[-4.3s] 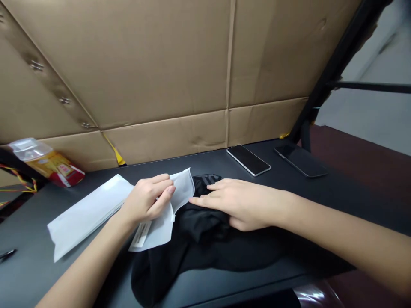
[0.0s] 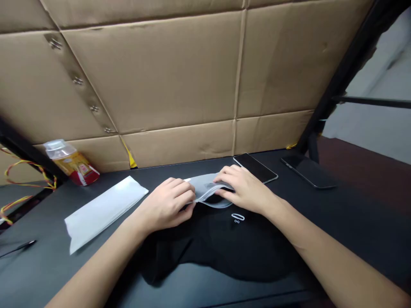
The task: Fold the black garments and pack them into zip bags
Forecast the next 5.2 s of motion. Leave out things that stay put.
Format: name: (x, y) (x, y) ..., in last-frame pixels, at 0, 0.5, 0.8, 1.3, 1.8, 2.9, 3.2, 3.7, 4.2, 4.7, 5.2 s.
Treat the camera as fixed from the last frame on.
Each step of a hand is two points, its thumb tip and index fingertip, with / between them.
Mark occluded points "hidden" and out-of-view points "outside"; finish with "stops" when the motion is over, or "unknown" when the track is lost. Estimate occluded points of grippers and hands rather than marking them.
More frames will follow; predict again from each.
small translucent zip bag: (205, 189) (201, 186) (201, 182) (201, 175) (200, 178) (207, 170) stops
black garment with white logo: (218, 237) (218, 237) (218, 237) (218, 237) (218, 237) (217, 240) (216, 238) (217, 241) (220, 245) (227, 231) (215, 230)
left hand: (191, 201)/(191, 204) (198, 198)/(199, 200) (188, 189)/(193, 191) (171, 174)/(174, 175) (183, 184)/(197, 177) (176, 198)/(173, 193) (169, 194)/(169, 193) (159, 244)/(171, 223) (151, 240)/(157, 235) (225, 227)/(231, 208) (211, 207)/(211, 211)
right hand: (220, 191)/(216, 184) (206, 201)/(203, 198) (216, 184)/(212, 184) (236, 165)/(233, 166) (220, 182)/(215, 181) (250, 201)/(254, 208) (221, 187)/(220, 186) (259, 223)/(246, 214) (281, 229)/(274, 225) (276, 214)/(295, 228) (237, 223)/(227, 209)

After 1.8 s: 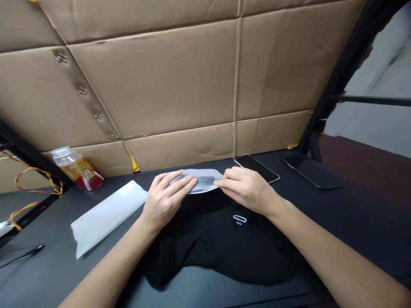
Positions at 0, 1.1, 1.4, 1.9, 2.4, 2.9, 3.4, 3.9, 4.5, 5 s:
small translucent zip bag: (202, 181) (208, 172) stops
black garment with white logo: (218, 235) (221, 242) (219, 241) (219, 244) (223, 248) (230, 234) (217, 233) (217, 232) (200, 224) (205, 231)
left hand: (185, 187)/(199, 180) (178, 201)/(175, 197) (171, 197)/(172, 197) (162, 248)/(174, 227) (155, 244)/(160, 239) (227, 229)/(233, 210) (213, 209)/(213, 214) (207, 204)/(206, 210) (190, 195)/(204, 188) (209, 233)/(215, 200)
right hand: (221, 184)/(216, 184) (252, 203)/(256, 210) (223, 189)/(221, 188) (261, 224)/(247, 216) (284, 231)/(277, 227) (279, 215)/(299, 230) (239, 225)/(229, 211) (255, 220)/(274, 240) (183, 257)/(187, 244) (208, 236)/(203, 205)

